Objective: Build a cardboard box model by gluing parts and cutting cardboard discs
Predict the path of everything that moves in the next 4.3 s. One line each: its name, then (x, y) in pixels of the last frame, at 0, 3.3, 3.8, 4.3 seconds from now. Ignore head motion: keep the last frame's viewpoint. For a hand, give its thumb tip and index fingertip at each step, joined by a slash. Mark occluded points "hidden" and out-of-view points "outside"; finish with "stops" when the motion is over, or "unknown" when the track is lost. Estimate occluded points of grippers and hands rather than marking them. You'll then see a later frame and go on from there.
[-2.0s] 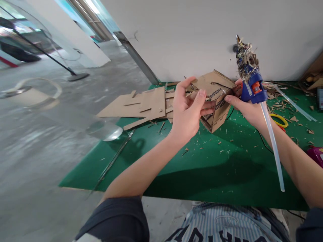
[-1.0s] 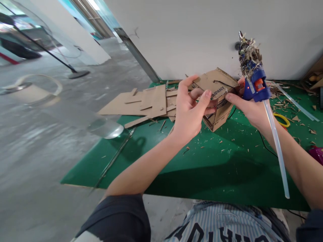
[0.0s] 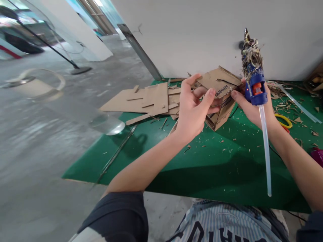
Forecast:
blue hot glue gun: (255, 79) (259, 90) (259, 89) hidden
left hand: (212, 92)/(202, 74) (203, 78)/(201, 77) (203, 78)/(201, 77) (207, 82)/(200, 78)
right hand: (229, 94)/(238, 81) (241, 104)/(241, 104) (243, 101)/(247, 105) unknown

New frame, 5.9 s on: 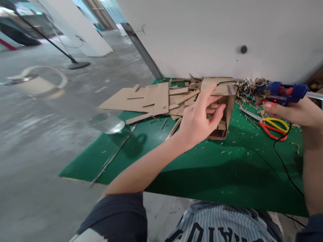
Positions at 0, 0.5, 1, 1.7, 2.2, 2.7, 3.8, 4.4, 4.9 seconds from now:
cardboard box model with black string: (219, 108) (208, 108) (214, 102) (203, 118) (207, 122) (215, 115) stops
blue hot glue gun: (278, 93) (293, 89) (262, 104) (239, 116) (227, 116) (228, 117) (230, 118) (233, 116) (234, 116)
left hand: (221, 107)/(217, 88) (179, 111)/(202, 76) (210, 71)/(202, 71) (208, 70)/(196, 78) (217, 82)/(202, 83) unknown

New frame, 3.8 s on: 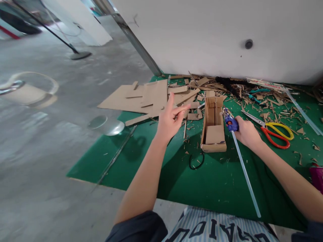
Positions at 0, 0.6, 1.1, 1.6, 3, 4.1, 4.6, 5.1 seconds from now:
cardboard box model with black string: (214, 124) (214, 124) (214, 124) (214, 124) (229, 126) (233, 116) stops
blue hot glue gun: (231, 122) (234, 119) (235, 120) (234, 120) (249, 117) (294, 104) stops
left hand: (184, 112)/(172, 91) (190, 115)/(193, 104) (192, 115)/(196, 111) (191, 116)/(199, 112) unknown
right hand: (234, 129)/(234, 124) (231, 124)/(236, 125) (231, 124)/(236, 125) (231, 124)/(236, 125) (232, 119)/(237, 116) (259, 105)/(261, 103) (259, 100)/(260, 101) (260, 102)/(260, 102)

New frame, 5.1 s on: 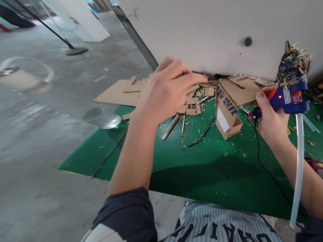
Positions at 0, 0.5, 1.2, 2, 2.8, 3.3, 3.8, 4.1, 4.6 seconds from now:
blue hot glue gun: (290, 93) (289, 89) (284, 89) (299, 88) (296, 88) (292, 93) stops
left hand: (192, 78)/(199, 80) (201, 86)/(204, 77) (204, 90)/(209, 81) (193, 84)/(199, 80) (200, 85)/(203, 82) (203, 87)/(208, 87) (207, 109)/(219, 110) (207, 104)/(215, 106) (213, 98)/(221, 96)
right hand: (258, 91)/(258, 93) (256, 91)/(258, 92) (252, 91)/(255, 92) (259, 89)/(271, 89) (258, 89)/(267, 90) (248, 95)/(264, 89) (250, 94)/(264, 92) (251, 93)/(265, 89) (251, 94)/(261, 85)

